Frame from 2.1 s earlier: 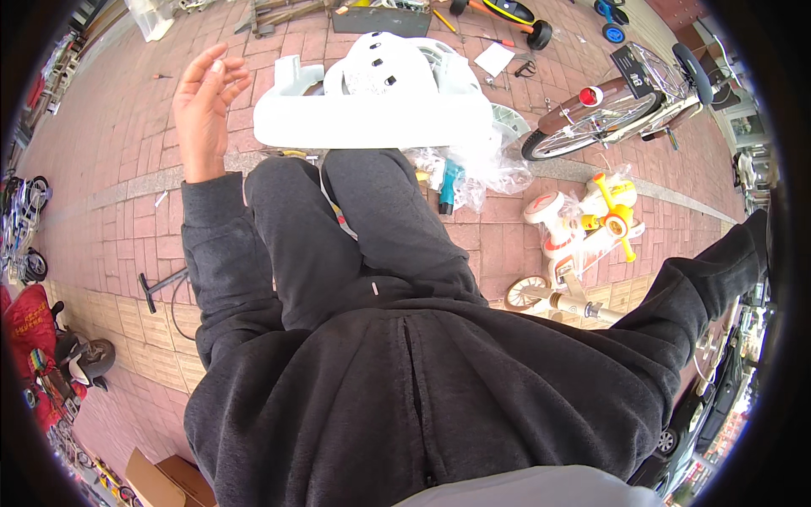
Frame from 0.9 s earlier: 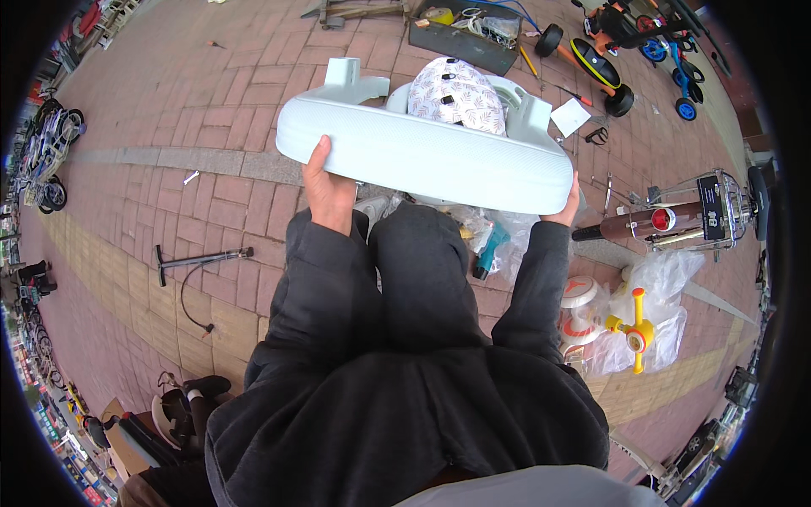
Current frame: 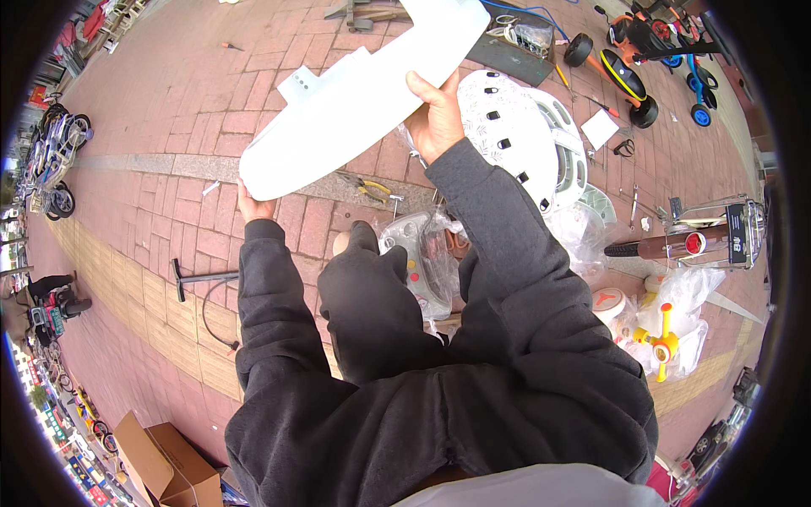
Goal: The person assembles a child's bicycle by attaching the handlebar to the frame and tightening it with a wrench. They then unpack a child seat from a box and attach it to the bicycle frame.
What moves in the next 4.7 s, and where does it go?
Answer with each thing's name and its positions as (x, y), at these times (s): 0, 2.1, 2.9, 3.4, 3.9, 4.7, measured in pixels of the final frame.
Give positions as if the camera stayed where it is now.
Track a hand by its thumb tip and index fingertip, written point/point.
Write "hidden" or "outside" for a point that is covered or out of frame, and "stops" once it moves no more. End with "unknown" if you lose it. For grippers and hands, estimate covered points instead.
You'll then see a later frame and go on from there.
pale green curved plastic walker base: (361, 108) (342, 172) (376, 152) (338, 194) stops
walker tray with patterned seat cushion: (513, 139) (513, 139) (513, 139) (513, 139) (526, 152) (511, 104)
left hand: (238, 176)/(252, 163) (336, 29)/(338, 24) (430, 202)/(425, 143) (532, 292)/(541, 277) (531, 302)/(536, 287) (537, 311)/(546, 295)
right hand: (413, 78)/(434, 52) (421, 110)/(407, 89) (443, 239)/(433, 215) (498, 254)/(500, 248) (537, 213)/(520, 217) (491, 163)/(493, 156)

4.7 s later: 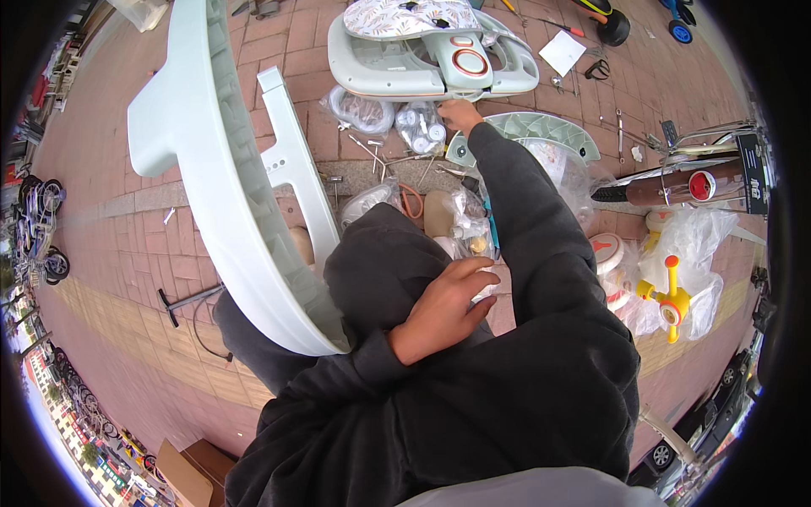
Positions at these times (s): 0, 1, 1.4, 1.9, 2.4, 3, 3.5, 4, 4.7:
walker tray with patterned seat cushion: (424, 44) (419, 71) stops
clear plastic bag of caster wheels: (421, 127) (421, 127) (426, 144) (461, 230) (456, 260) (435, 272) (484, 173) (458, 181) hidden
left hand: (488, 302)/(497, 281) (484, 286)/(485, 268) (474, 279)/(473, 256) (445, 182)/(417, 134) (450, 156)/(446, 152) (435, 147)/(441, 166) (432, 168)/(445, 154) (426, 158)/(420, 140) (438, 188)/(435, 174)
right hand: (433, 116)/(435, 107) (460, 142)/(463, 142) (439, 150)/(441, 161) (495, 144)/(508, 157) (470, 136)/(467, 128) (444, 166)/(451, 172) (523, 119)/(521, 111) (487, 161)/(482, 158) (424, 173)/(422, 170)

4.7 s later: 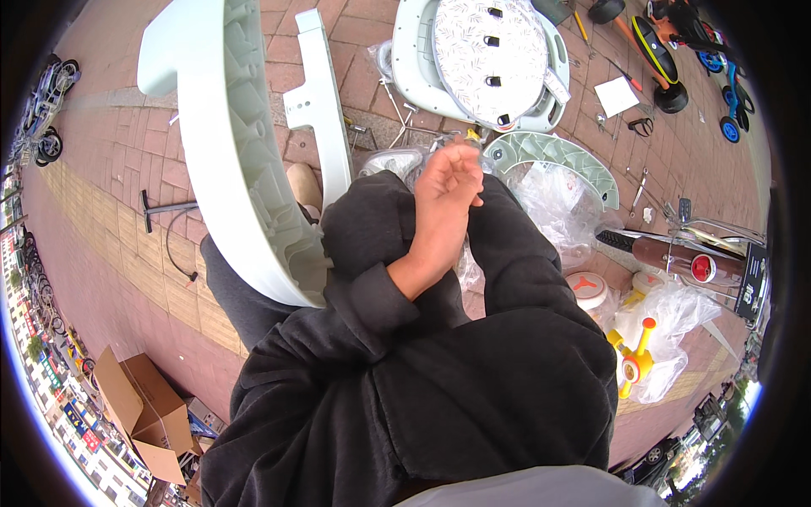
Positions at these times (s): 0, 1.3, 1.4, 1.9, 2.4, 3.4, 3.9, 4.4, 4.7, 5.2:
pale green curved plastic walker base: (228, 152) (250, 105) (243, 107) (223, 144) (250, 143) (157, 139) (200, 162) (211, 176) (207, 200) (211, 199)
grey caster wheel with white stem: hidden (425, 123) (382, 67) (396, 52) (409, 49) (379, 83) (314, 208) (339, 240) (317, 202) (355, 252)
left hand: (476, 169)/(478, 155) (190, 77)/(231, 60) (183, 80)/(227, 60) (162, 103)/(208, 79) (212, 246)/(294, 166) (83, 50)/(141, 15) (105, 104)/(138, 55) (109, 92)/(152, 47) (109, 184)/(128, 108) (235, 316)/(152, 234)
right hand: (446, 153)/(445, 149) (442, 108)/(407, 71) (392, 43)/(365, 24) (400, 23)/(381, 25) (408, 21)/(389, 24) (357, 109)/(336, 74) (296, 236)/(280, 210) (325, 274)/(316, 242) (294, 231)/(295, 202) (342, 269)/(315, 240)

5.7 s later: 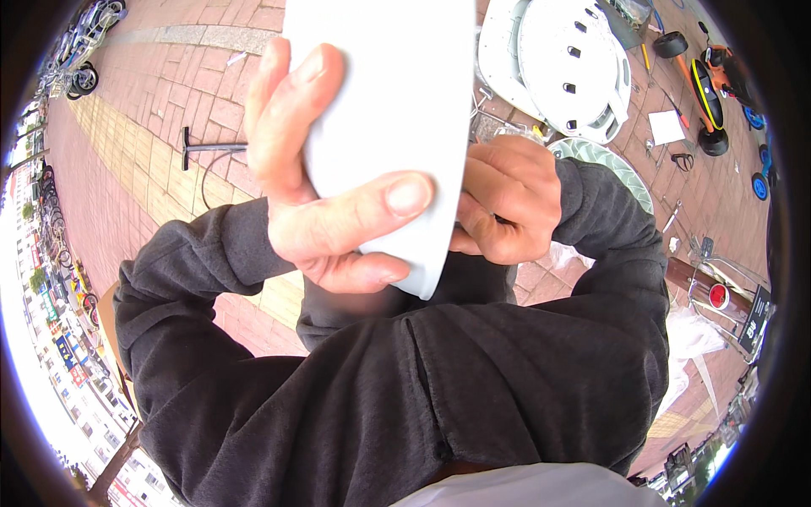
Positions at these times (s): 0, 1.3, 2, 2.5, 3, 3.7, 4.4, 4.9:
pale green curved plastic walker base: (380, 89) (321, 67) (353, 63) (364, 81) (367, 96) (445, 59) (431, 66) (435, 72)
grey caster wheel with white stem: (471, 209) (454, 130) hidden hidden hidden hidden hidden hidden
grey caster wheel with white stem: hidden (504, 134) (507, 189) (490, 188) (480, 175) (507, 161) (503, 128) (507, 132)
left hand: (397, 274)/(407, 174) (288, 156)/(403, 99) outside outside (287, 73)/(325, 26) (399, 119)/(358, 50) unknown
right hand: (443, 220)/(466, 194) (501, 133)/(497, 123) (507, 180)/(477, 155) (485, 188)/(459, 160) (458, 195)/(459, 142) (506, 148)/(491, 128) (503, 112)/(499, 104) (511, 113)/(503, 104)

